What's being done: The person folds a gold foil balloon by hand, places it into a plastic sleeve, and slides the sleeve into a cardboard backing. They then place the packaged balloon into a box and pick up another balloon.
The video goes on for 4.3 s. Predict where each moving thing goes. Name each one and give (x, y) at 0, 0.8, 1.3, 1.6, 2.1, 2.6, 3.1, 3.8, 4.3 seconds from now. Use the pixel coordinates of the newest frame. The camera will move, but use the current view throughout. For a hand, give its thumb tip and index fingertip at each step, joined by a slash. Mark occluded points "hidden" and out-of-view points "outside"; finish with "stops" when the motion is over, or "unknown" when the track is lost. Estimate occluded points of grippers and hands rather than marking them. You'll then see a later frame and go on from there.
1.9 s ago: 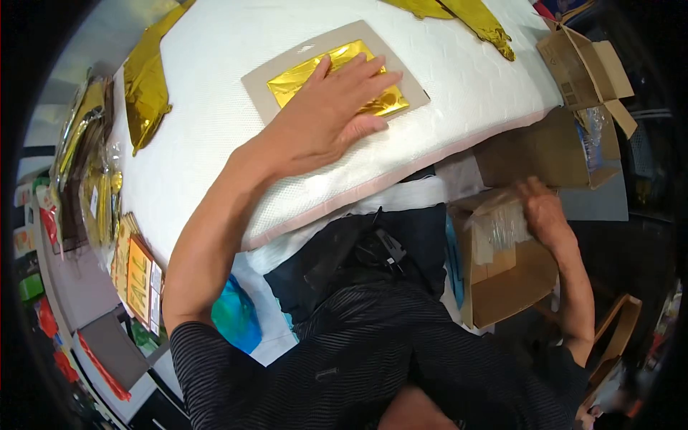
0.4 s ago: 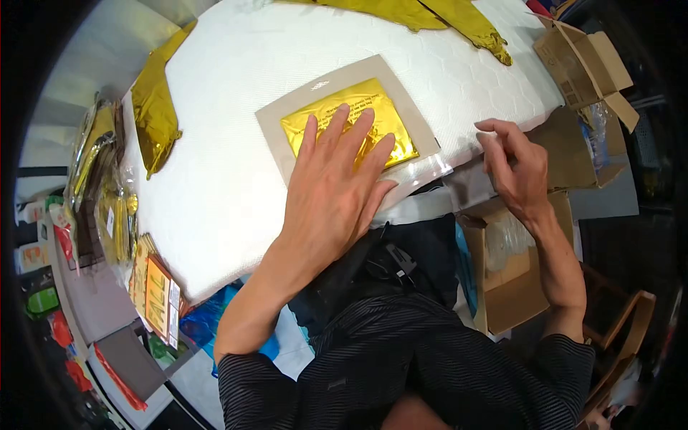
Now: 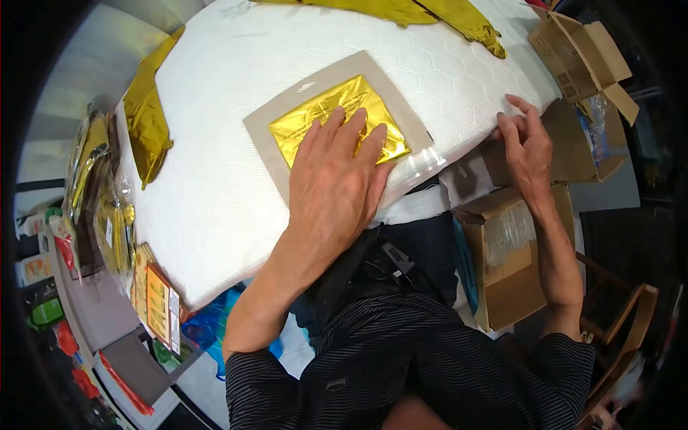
left hand: (386, 165)/(382, 130) (386, 158)/(398, 135) (369, 228)/(356, 163) (345, 232)/(352, 175) (315, 220)/(318, 202) (302, 205)/(299, 194) (296, 197)/(286, 172) (347, 187)/(339, 147) (356, 149)/(366, 109)
right hand: (500, 118)/(503, 104) (430, 185)/(417, 141) (435, 178)/(420, 136) (433, 169)/(424, 155) (431, 160)/(430, 153) (428, 150)/(437, 147) (430, 138)/(443, 132) (425, 155)/(429, 130) (421, 140)/(427, 128)

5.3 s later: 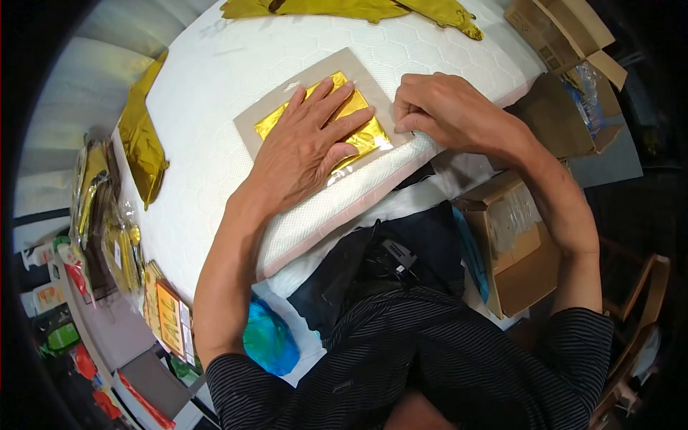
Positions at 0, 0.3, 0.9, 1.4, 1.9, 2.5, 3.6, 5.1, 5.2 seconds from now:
gold foil balloon package with cardboard backing: (324, 123) (321, 122) (321, 121) (320, 123) (322, 121) (301, 140) (311, 139) (300, 141) (301, 140)
left hand: (359, 146)/(373, 112) (360, 146)/(372, 112) (362, 151)/(369, 109) (370, 178)/(368, 109) (356, 144)/(366, 107) (310, 125)/(308, 101) (291, 118)/(294, 102) (332, 157)/(349, 128) (336, 160)/(356, 132)
right hand: (408, 120)/(413, 111) (409, 124)/(415, 118) (414, 148)/(419, 122) (407, 144)/(409, 141) (425, 157)/(414, 149) (486, 47)/(483, 32) (539, 14)/(542, 12) (430, 96)/(429, 88) (425, 94)/(423, 86)

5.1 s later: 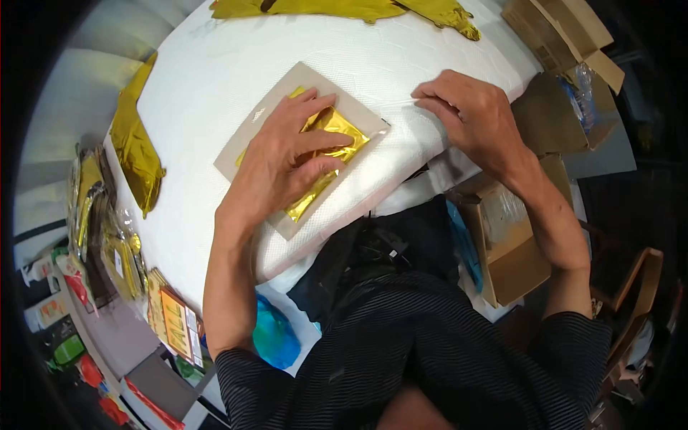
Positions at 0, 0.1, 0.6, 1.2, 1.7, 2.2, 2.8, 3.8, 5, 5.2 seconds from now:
gold foil balloon package with cardboard backing: (299, 148) (300, 148) (299, 148) (300, 141) (304, 138) (306, 135) (309, 134) stops
thin clear plastic straw: (414, 102) (408, 102) (400, 132) (404, 133) (406, 136) (403, 134) (406, 141) (405, 146) (412, 152) (412, 152)
left hand: (331, 163)/(348, 134) (336, 166)/(355, 139) (332, 167)/(364, 155) (339, 159)/(365, 146) (332, 161)/(372, 147) (340, 160)/(362, 146) (361, 143)/(361, 127) (361, 148)/(357, 131) (351, 141)/(355, 135) (355, 138)/(356, 134)
right hand: (428, 102)/(427, 94) (423, 100)/(422, 92) (433, 123)/(429, 117) (435, 132)/(432, 128) (437, 133)/(436, 127) (436, 131)/(434, 126) (437, 149)/(435, 144) (438, 153)/(436, 145) (446, 154)/(445, 149) (448, 153)/(445, 147)

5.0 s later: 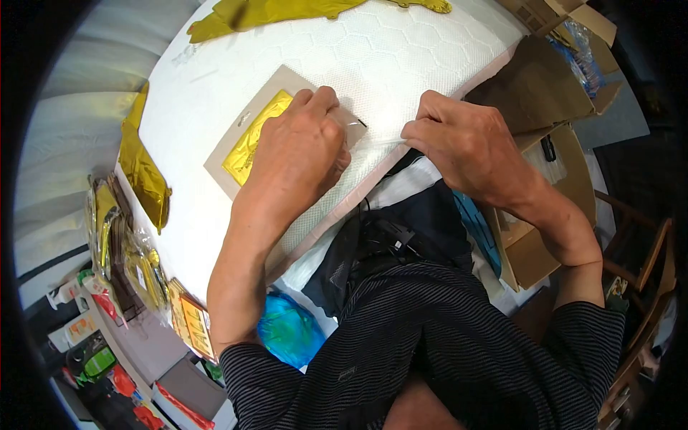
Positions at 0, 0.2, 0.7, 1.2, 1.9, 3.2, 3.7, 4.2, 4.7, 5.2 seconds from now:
thin clear plastic straw: (384, 142) (384, 142) (377, 139) (385, 141) (382, 136) (379, 138) (378, 134) (372, 141) (366, 148) (365, 158)
left hand: (325, 140)/(327, 133) (327, 137)/(327, 133) (338, 146)/(331, 132) (334, 143)/(331, 133) (337, 145)/(331, 135) (338, 142)/(332, 130) (326, 147)/(329, 138) (331, 157)/(320, 148) stops
right hand: (420, 138)/(418, 133) (423, 136)/(419, 131) (414, 139)/(408, 131) (426, 135)/(418, 131) (414, 138)/(411, 130) (412, 142)/(409, 133) (411, 124)/(411, 125) (414, 111)/(413, 111) (397, 131)/(397, 131) (403, 151)/(391, 143)

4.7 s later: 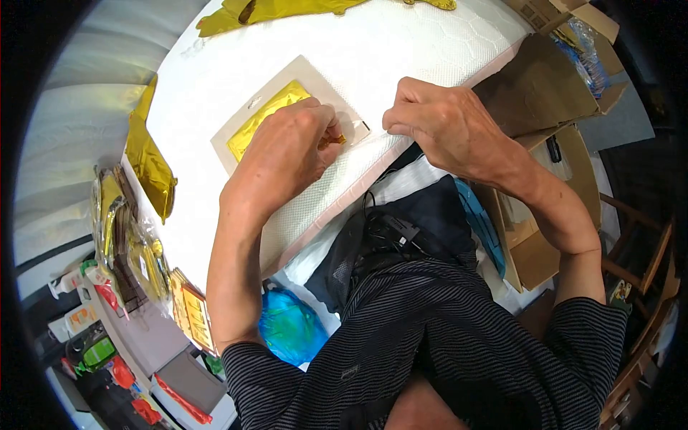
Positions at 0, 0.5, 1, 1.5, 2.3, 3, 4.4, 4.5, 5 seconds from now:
left hand: (333, 149)/(326, 138) (337, 151)/(325, 136) (335, 150)/(327, 135) (330, 138)/(321, 140) (347, 165)/(339, 149) (343, 162)/(347, 151) (341, 168)/(349, 149) (343, 167)/(349, 150) (346, 162)/(348, 152)
right hand: (402, 122)/(401, 122) (408, 141)/(396, 133) (407, 153)/(403, 143) (396, 157)/(395, 145) (398, 154)/(390, 138) (378, 113)/(377, 111) (378, 134)/(372, 116) (370, 136)/(371, 118) (383, 129)/(376, 115)

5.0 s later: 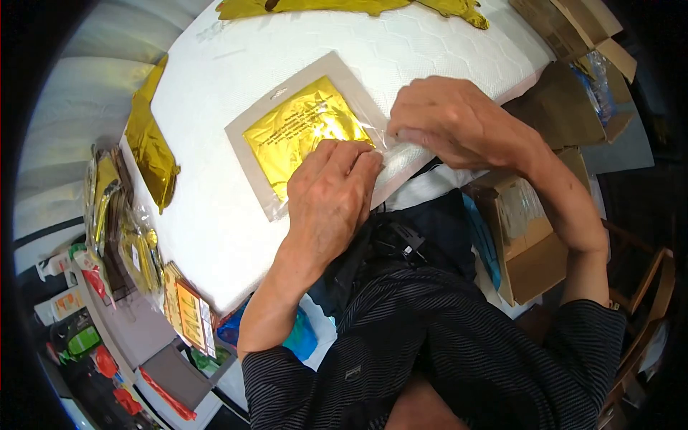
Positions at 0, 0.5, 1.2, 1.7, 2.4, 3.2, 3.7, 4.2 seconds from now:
gold foil balloon package with cardboard backing: (308, 133) (301, 138) (299, 139) (299, 142) (283, 84) (535, 174) (535, 225) (516, 213)
left hand: (371, 170)/(374, 160) (363, 150)/(364, 121) (381, 212)/(358, 135) (373, 210)/(346, 132) (194, 137)/(173, 111) (362, 149)/(359, 126) (345, 150)/(344, 137) (336, 142)/(333, 139)
right hand: (412, 141)/(408, 126) (396, 136)/(402, 128) (392, 118)/(403, 110) (294, 71)/(304, 54) outside/(343, 0) (570, 157)/(570, 158) (554, 231)/(554, 231) (527, 215)/(528, 215)

